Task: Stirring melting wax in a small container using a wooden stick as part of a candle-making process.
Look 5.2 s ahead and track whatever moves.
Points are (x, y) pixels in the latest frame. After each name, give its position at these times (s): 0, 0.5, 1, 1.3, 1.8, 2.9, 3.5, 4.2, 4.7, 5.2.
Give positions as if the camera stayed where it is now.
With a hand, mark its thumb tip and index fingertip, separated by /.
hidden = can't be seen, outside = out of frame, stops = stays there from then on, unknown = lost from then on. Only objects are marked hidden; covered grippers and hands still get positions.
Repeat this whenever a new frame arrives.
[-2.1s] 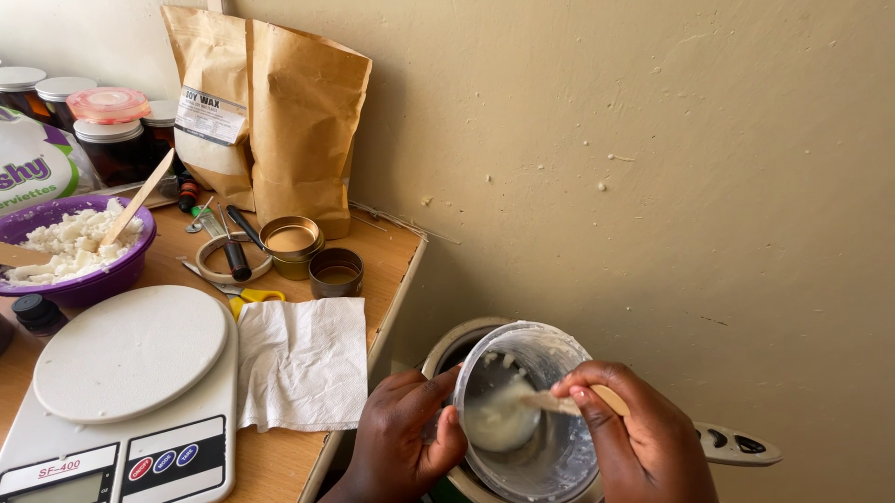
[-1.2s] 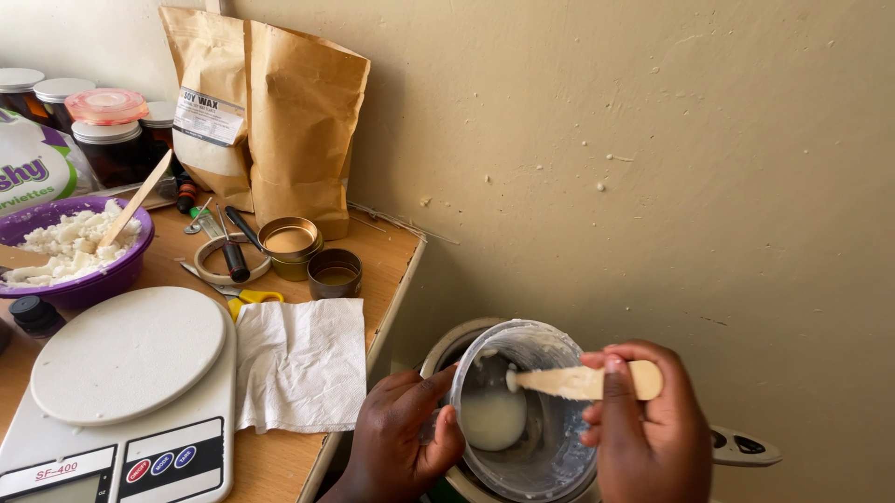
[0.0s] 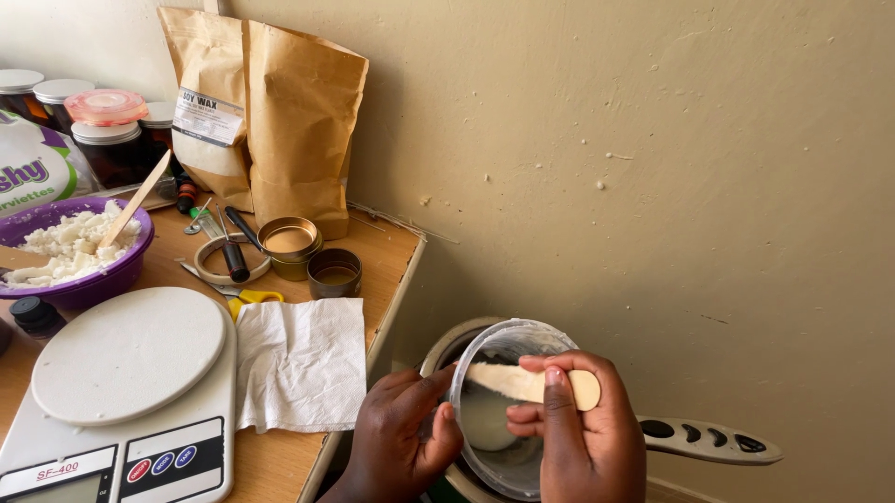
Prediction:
wooden stirring stick: (533, 383) (568, 384) (557, 409) (549, 374) (567, 381) (542, 391) (566, 368) (545, 384) (561, 377) (588, 389)
right hand: (561, 371)/(540, 369) (584, 373)/(562, 373) (578, 374)/(562, 382) (577, 366)/(559, 362) (591, 369)/(565, 367) (574, 369)/(558, 371) (607, 359)/(591, 356) (572, 372)/(548, 372) (582, 378)/(558, 370) (606, 382)/(583, 378)

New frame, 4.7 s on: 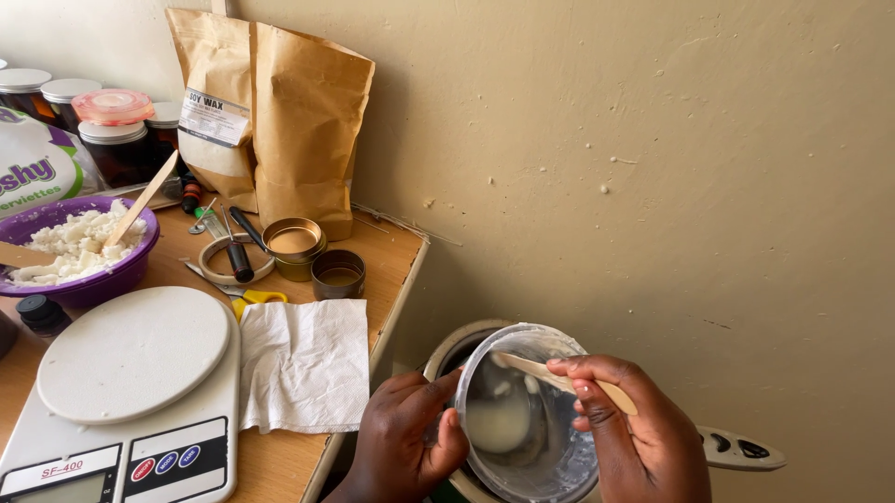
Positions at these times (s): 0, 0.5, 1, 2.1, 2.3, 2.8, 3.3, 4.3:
wooden stirring stick: (565, 380) (593, 392) (591, 389) (605, 378) (616, 373) (619, 385) (598, 382) (545, 409)
right hand: (586, 381)/(562, 373) (611, 385)/(587, 381) (613, 370)/(596, 370) (627, 354)/(627, 360) (650, 345)/(645, 355) (643, 373)/(639, 372) (616, 374)/(610, 370) (537, 405)/(541, 411)

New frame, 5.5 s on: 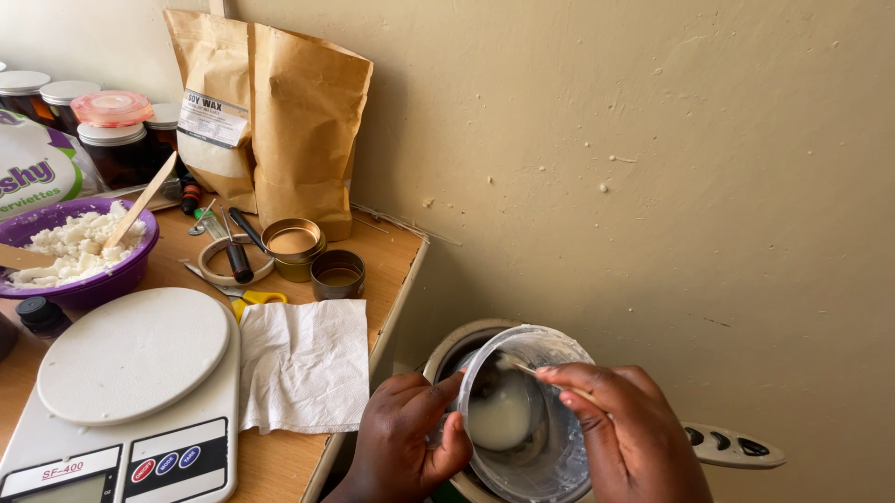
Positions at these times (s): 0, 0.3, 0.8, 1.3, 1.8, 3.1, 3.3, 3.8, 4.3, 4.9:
wooden stirring stick: (555, 383) (540, 400) (552, 386) (554, 385) (545, 409) (528, 415) (553, 380) (559, 390) (557, 392) (564, 379)
right hand: (579, 399)/(546, 371) (556, 400)/(551, 370) (635, 367)/(583, 365) (602, 366)/(585, 347) (562, 382)/(552, 377) (548, 393)/(531, 376) (582, 388)/(554, 369) (578, 383)/(558, 373) (575, 385)/(553, 381) (588, 375)/(566, 367)

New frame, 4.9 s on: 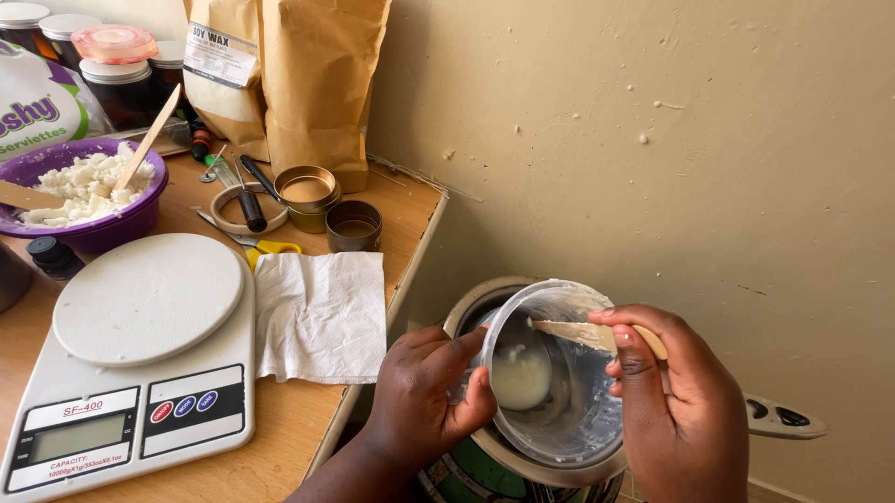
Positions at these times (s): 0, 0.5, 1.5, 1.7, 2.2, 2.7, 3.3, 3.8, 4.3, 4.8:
wooden stirring stick: (598, 337) (606, 346) (584, 354) (582, 359) (613, 340) (602, 338) (574, 383) (610, 344) (625, 351) (627, 340)
right hand: (627, 333)/(601, 325) (661, 328)/(631, 325) (624, 338)/(587, 336) (608, 340)/(580, 343) (647, 331)/(621, 322) (647, 340)/(614, 329) (603, 362)/(572, 364) (656, 328)/(667, 291) (650, 330)/(646, 309) (654, 328)/(644, 317)

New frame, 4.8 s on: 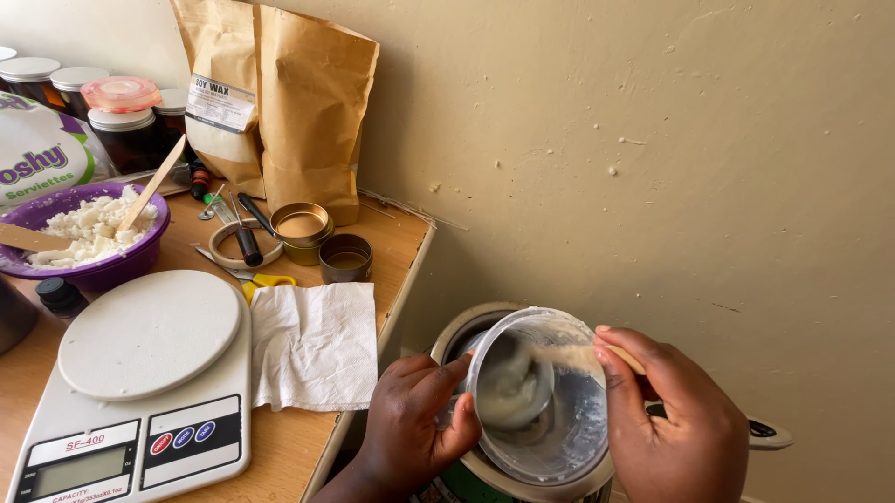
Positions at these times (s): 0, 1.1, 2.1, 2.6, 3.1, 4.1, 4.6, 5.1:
clear plastic jug: (543, 395) (539, 397) (538, 396) (540, 396) (529, 377) (506, 368) stops
wooden stirring stick: (592, 358) (567, 361) (571, 369) (575, 371) (592, 363) (569, 363) stops
left hand: (471, 393)/(473, 358) (474, 399)/(477, 359) (472, 397)/(475, 357) (472, 396)/(473, 358) (453, 375)/(463, 362) (439, 355)/(425, 392) (443, 358)/(442, 389) (443, 357)/(455, 371)
right hand: (614, 346)/(605, 336) (582, 353)/(565, 340) (579, 373)/(555, 358) (586, 377)/(562, 365) (627, 346)/(606, 338) (576, 348)/(563, 326) stops

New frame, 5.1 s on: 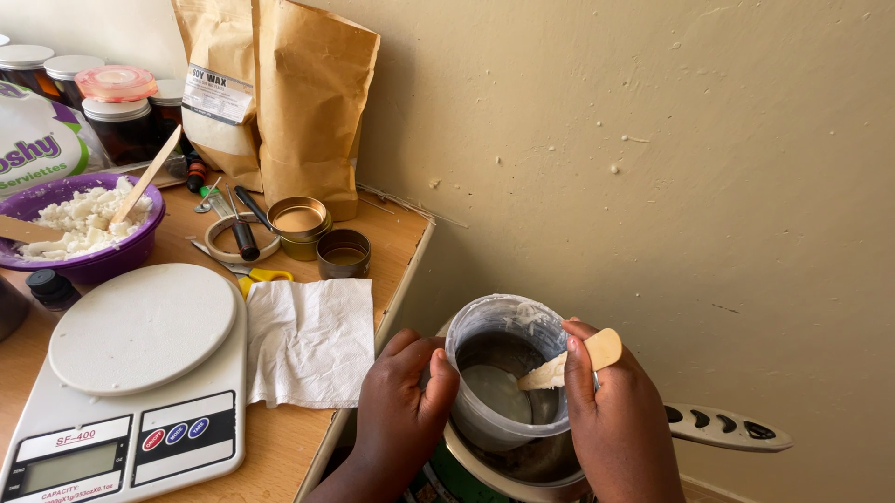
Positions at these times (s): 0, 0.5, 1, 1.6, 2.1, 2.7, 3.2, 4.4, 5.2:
wooden stirring stick: (571, 363) (572, 363) (571, 363) (571, 363) (571, 363) (586, 363) (589, 364) (579, 364) (579, 364)
left hand: (441, 355)/(454, 369) (443, 353)/(454, 369) (441, 354)/(454, 367) (442, 353)/(448, 375) (441, 354)/(440, 383) (430, 360)/(450, 365) (434, 360)/(452, 360) (438, 351)/(450, 372) (441, 348)/(448, 372)
right hand: (575, 347)/(566, 327) (578, 347)/(566, 327) (576, 346)/(567, 328) (577, 346)/(568, 328) (576, 346)/(568, 327) (597, 349)/(584, 315) (601, 348)/(584, 317) (588, 342)/(572, 326) (587, 340)/(573, 329)

